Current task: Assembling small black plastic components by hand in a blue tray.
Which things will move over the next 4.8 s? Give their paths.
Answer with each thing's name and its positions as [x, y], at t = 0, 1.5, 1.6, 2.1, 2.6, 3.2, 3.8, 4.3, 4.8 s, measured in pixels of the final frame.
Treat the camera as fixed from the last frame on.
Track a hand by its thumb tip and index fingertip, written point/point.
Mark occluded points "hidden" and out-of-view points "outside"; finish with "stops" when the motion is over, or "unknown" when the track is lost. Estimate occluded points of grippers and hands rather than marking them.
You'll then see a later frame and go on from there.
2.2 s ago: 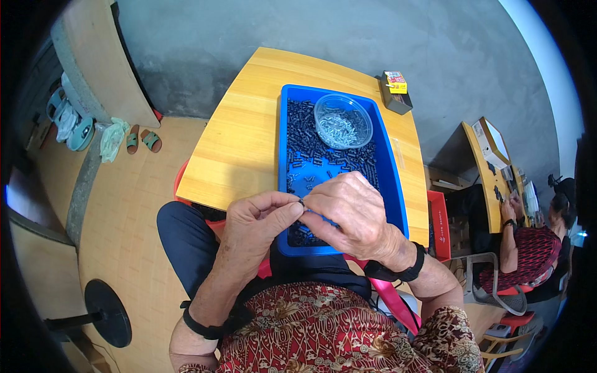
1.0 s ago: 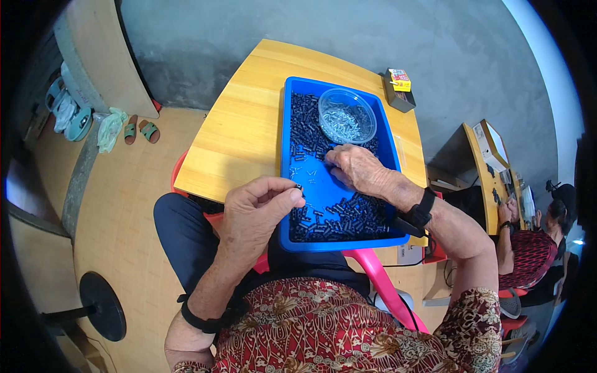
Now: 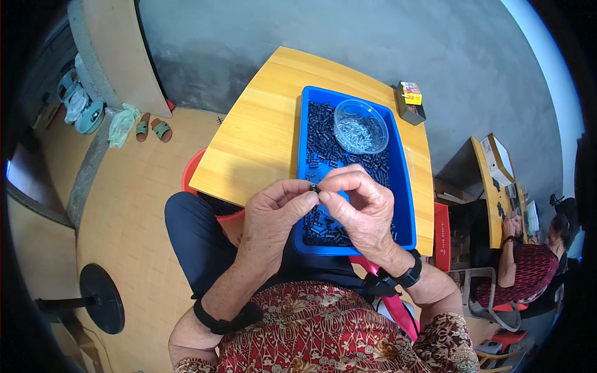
small black plastic clip piece with metal spring: [312, 187] [328, 200] [329, 202] [330, 202] [321, 195] [317, 193] [325, 199] [327, 200] [329, 202]
small black plastic clip piece: [318, 190] [339, 192] [339, 192] [336, 196] [326, 204] [323, 199] [337, 197] stops
left hand: [312, 196]/[313, 186] [324, 208]/[327, 199] [326, 210]/[329, 201] [326, 210]/[329, 203] [317, 202]/[318, 193] [315, 202]/[314, 191] [321, 206]/[323, 197] [323, 208]/[325, 200] [326, 208]/[329, 203]
right hand: [323, 199]/[324, 190] [344, 195]/[340, 184] [343, 196]/[339, 186] [339, 201]/[336, 190] [336, 208]/[334, 200] [323, 207]/[325, 202] [342, 197]/[338, 192] [345, 193]/[342, 191] [341, 199]/[340, 193]

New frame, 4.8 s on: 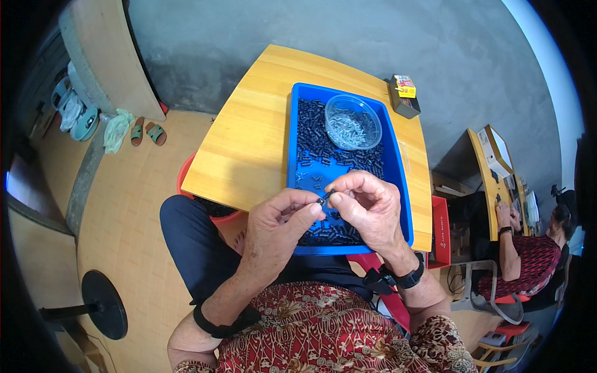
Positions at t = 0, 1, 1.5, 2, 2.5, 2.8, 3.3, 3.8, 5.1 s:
right hand: [332, 198]/[331, 191] [331, 205]/[331, 199] [325, 205]/[327, 200] [321, 211]/[323, 189] [326, 206]/[325, 195] [323, 210]/[323, 196] [313, 214]/[320, 187] [320, 209]/[322, 190] [324, 204]/[323, 189]

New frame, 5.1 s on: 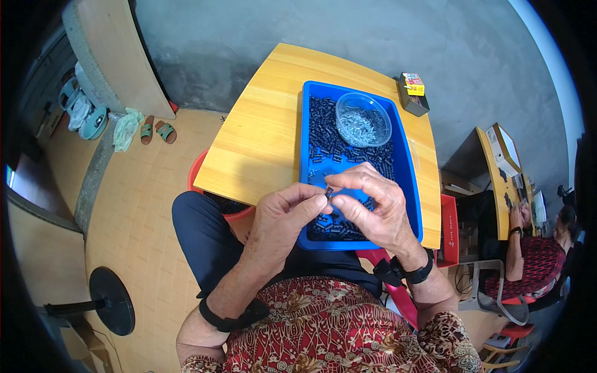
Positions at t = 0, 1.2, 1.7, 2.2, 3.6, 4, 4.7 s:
right hand: [336, 199]/[335, 185] [324, 208]/[330, 182] stops

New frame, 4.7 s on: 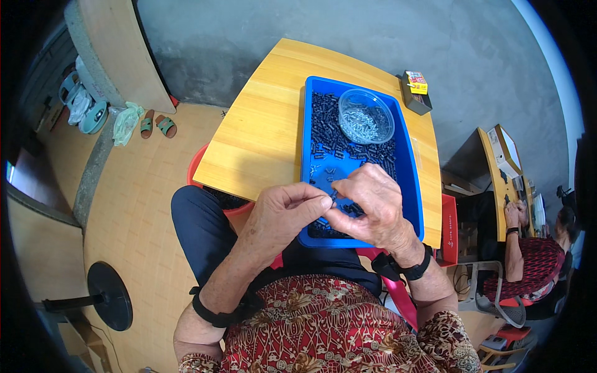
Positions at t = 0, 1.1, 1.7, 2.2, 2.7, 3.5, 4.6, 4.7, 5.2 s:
small black plastic clip piece with metal spring: [333, 198] [329, 196] [180, 135] hidden hidden hidden hidden hidden hidden
small black plastic clip piece: [335, 197] hidden [181, 134] hidden hidden hidden hidden hidden hidden
left hand: [327, 201]/[330, 204] [319, 195]/[326, 200] [178, 131]/[179, 132] [217, 154]/[222, 147] [305, 198]/[311, 192] [316, 200]/[321, 194] [334, 209]/[336, 197] [333, 207]/[335, 195] [335, 210]/[335, 190]
right hand: [327, 204]/[338, 191] [319, 203]/[329, 193] [334, 194]/[335, 186] [364, 184]/[368, 178] [362, 214]/[359, 197] [346, 212]/[343, 205] [339, 222]/[348, 204] [340, 220]/[347, 204] [340, 221]/[341, 206]

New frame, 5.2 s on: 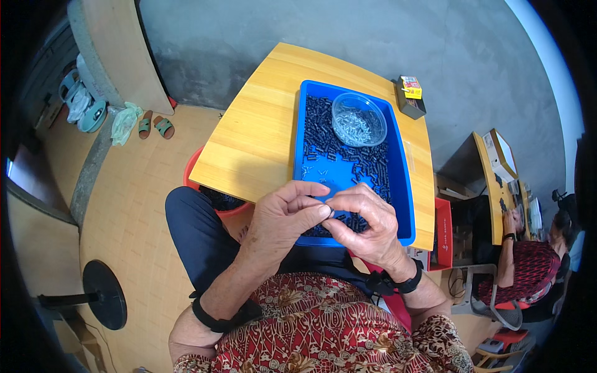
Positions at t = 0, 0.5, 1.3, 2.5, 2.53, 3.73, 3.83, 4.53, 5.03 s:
small black plastic clip piece: [330, 213] [329, 212] [330, 212] [345, 207] [347, 205] [332, 214] [330, 213] [313, 194] [309, 190]
left hand: [325, 209]/[326, 190] [325, 210]/[325, 189] [327, 219]/[328, 193] [323, 212]/[326, 193] [322, 209]/[326, 194] [332, 216]/[334, 214] [331, 216]/[333, 214] [309, 200]/[313, 193] [305, 194]/[308, 186]
right hand: [330, 220]/[331, 205] [330, 223]/[332, 206] [330, 220]/[337, 210] [348, 215]/[349, 202] [352, 211]/[352, 198] [332, 223]/[338, 212] [333, 222]/[338, 212] [356, 180]/[357, 169] [339, 168]/[337, 160]

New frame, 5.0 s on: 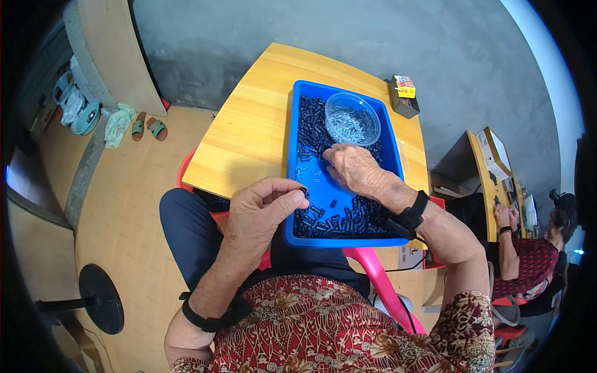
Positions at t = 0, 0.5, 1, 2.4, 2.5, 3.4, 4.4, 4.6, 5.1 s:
small black plastic clip piece: [304, 191] [303, 191] [302, 189] [305, 192] [305, 192] [313, 198] stops
left hand: [300, 195]/[302, 187] [299, 194]/[302, 187] [299, 192]/[302, 187] [300, 195]/[305, 190] [300, 195]/[305, 190] [309, 202]/[312, 196] [308, 203]/[312, 197] [309, 204]/[311, 198] [308, 207]/[307, 199]
right hand: [333, 169]/[331, 161] [339, 165]/[336, 156] [340, 165]/[335, 157] [330, 169]/[325, 163] [329, 169]/[325, 163] [326, 204]/[329, 198] [328, 198]/[326, 190] [327, 201]/[325, 196] [326, 202]/[325, 199]

